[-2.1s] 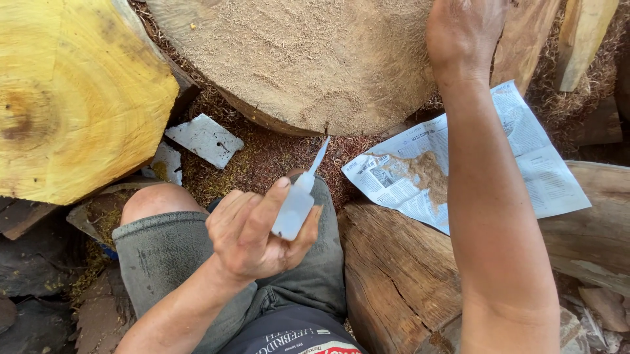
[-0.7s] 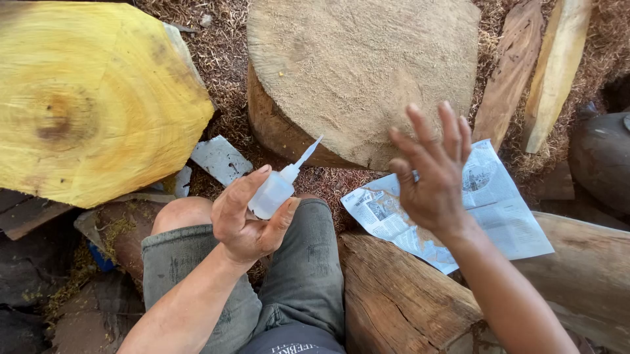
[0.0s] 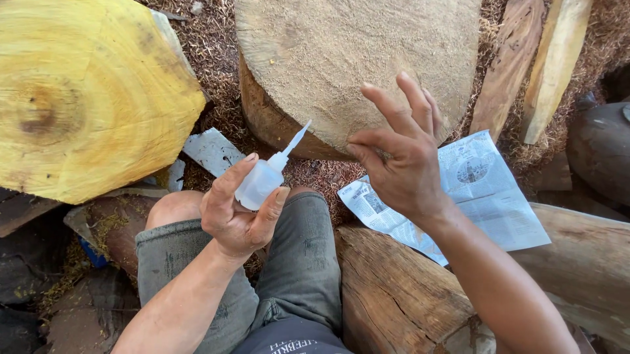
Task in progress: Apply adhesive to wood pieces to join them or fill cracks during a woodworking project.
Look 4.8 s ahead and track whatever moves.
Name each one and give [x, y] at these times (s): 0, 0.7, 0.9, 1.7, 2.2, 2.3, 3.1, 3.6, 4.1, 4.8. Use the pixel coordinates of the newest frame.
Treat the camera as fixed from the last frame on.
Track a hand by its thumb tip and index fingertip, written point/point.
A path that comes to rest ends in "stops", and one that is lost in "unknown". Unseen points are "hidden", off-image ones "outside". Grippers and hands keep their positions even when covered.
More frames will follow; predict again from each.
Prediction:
small translucent glue bottle with long nozzle: [262, 182] [260, 182] [264, 183] [266, 188] [321, 220] [324, 219] [327, 213] [303, 216] [263, 214] [258, 209]
left hand: [280, 189]/[250, 160] [276, 191]/[249, 163] [280, 192]/[254, 163] [282, 197]/[255, 170] [333, 224]/[320, 196] [335, 221]/[324, 192] [338, 215]/[326, 186] [321, 223]/[300, 191] [288, 216]/[254, 187] [282, 213]/[248, 183]
right hand: [350, 148]/[353, 141] [362, 174]/[366, 176] [348, 174]/[375, 169] [350, 169]/[391, 148] [470, 114]/[500, 100] [470, 113]/[496, 104] [470, 111]/[495, 98] [389, 198]/[411, 142] [358, 197]/[371, 124] [366, 216]/[376, 156]

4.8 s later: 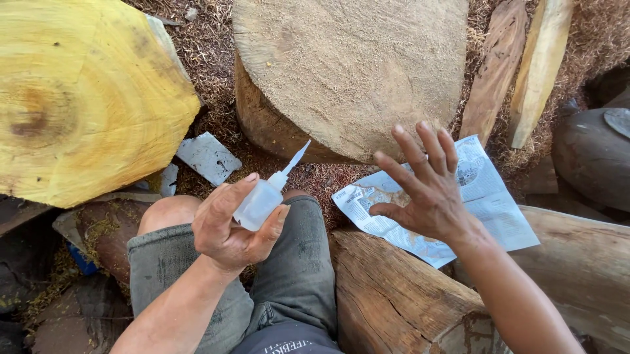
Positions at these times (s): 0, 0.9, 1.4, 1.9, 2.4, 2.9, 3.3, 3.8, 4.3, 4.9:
small translucent glue bottle with long nozzle: [260, 203] [264, 198] [260, 199] [251, 199] [261, 204] [278, 199] [266, 198] [261, 201] [252, 203] [333, 192]
left hand: [283, 207]/[251, 176] [285, 203]/[254, 178] [280, 202]/[250, 176] [272, 202]/[242, 177] [281, 207]/[253, 180] [296, 205]/[272, 175] [284, 203]/[259, 175] [279, 205]/[255, 178] [271, 206]/[243, 182] [349, 201]/[337, 168]
right hand: [365, 212]/[376, 152] [351, 212]/[355, 149] [351, 206]/[355, 133] [355, 212]/[362, 140] [375, 201]/[387, 133] [369, 199]/[392, 123] [370, 213]/[393, 138] [349, 221]/[374, 148] [356, 220]/[384, 154] [408, 182]/[452, 126]

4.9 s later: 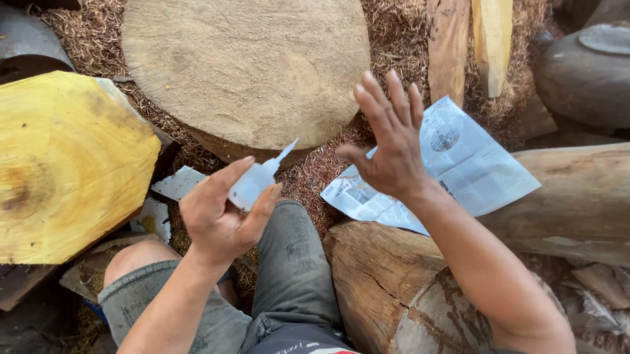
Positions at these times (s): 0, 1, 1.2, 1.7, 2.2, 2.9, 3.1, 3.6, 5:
small translucent glue bottle with long nozzle: [253, 184] [274, 174] [274, 175] [274, 176] [278, 200] [154, 167] [140, 171] [96, 165] [61, 155]
left hand: [274, 187]/[247, 162] [293, 174]/[271, 150] [295, 176]/[272, 152] [294, 176]/[272, 153] [293, 200]/[272, 173] [178, 160]/[131, 145] [162, 165]/[116, 151] [114, 159]/[76, 146] [71, 148]/[41, 141]
right hand: [334, 155]/[354, 91] [348, 122]/[365, 81] [348, 122]/[365, 81] [348, 122]/[365, 81] [350, 118]/[366, 79] [272, 194]/[276, 104] [275, 130]/[288, 55] [273, 129]/[267, 53] [234, 124]/[226, 93]

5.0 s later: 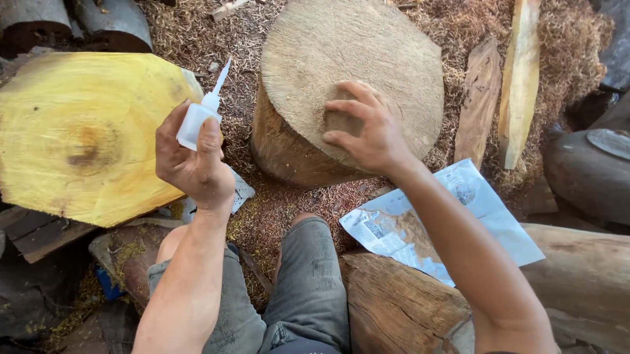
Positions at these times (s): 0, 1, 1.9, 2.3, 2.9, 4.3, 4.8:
small translucent glue bottle with long nozzle: [199, 124] [209, 130] [241, 74] [278, 64] [271, 60] [366, 220] [365, 221]
left hand: [209, 121]/[188, 109] [218, 127]/[202, 115] [250, 79]/[231, 59] [291, 65]/[274, 50] [279, 63]/[265, 45] [375, 222]/[372, 198] [375, 223]/[372, 198]
right hand: [328, 138]/[330, 110] [394, 185]/[396, 183] [372, 185]/[396, 175] [373, 188]/[400, 175] [372, 189]/[412, 151] [421, 173]/[436, 140] [418, 172]/[434, 140]

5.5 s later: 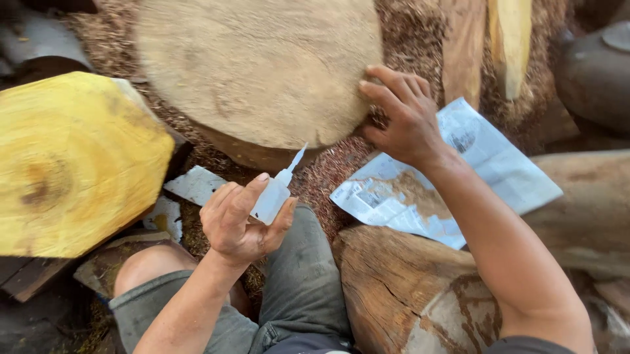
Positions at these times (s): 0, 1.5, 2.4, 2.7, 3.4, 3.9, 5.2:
small translucent glue bottle with long nozzle: [273, 199] [83, 72] [36, 150] [62, 137] [93, 113] [89, 130] [73, 159]
left hand: [290, 196]/[262, 173] [99, 75]/[65, 53] [58, 153]/[32, 144] [82, 139]/[55, 133] [113, 119]/[83, 103] [106, 134]/[79, 120] [93, 161]/[61, 145]
right hand: [367, 123]/[365, 87] [215, 219]/[228, 134] [266, 160]/[297, 94] [267, 148]/[301, 82] [263, 148]/[293, 79] [264, 117]/[300, 64] [186, 206]/[197, 114]

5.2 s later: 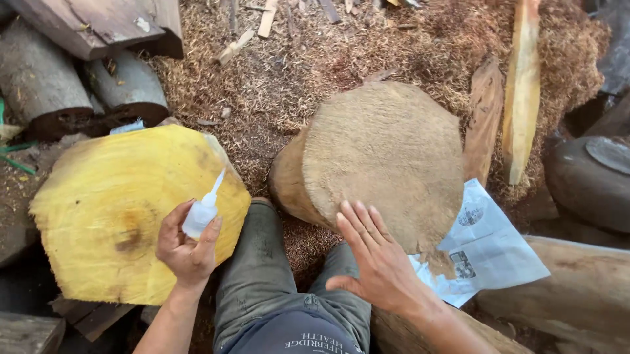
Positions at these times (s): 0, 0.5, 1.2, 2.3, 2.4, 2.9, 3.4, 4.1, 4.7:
small translucent glue bottle with long nozzle: [200, 217] [216, 215] [218, 216] [220, 216] [222, 214] [224, 211] [217, 217] [218, 207] [216, 206]
left hand: [216, 220]/[191, 203] [231, 220]/[206, 202] [232, 219]/[209, 201] [236, 220]/[213, 200] [237, 219]/[214, 200] [238, 217]/[216, 198] [231, 220]/[208, 202] [231, 210]/[213, 196] [229, 209]/[211, 196]
right hand: [325, 284]/[343, 208] [303, 275]/[310, 192] [288, 270]/[303, 191] [297, 275]/[313, 194] [297, 271]/[312, 189] [291, 269]/[304, 188] [289, 246]/[311, 170] [287, 268]/[328, 202] [349, 280]/[400, 208]

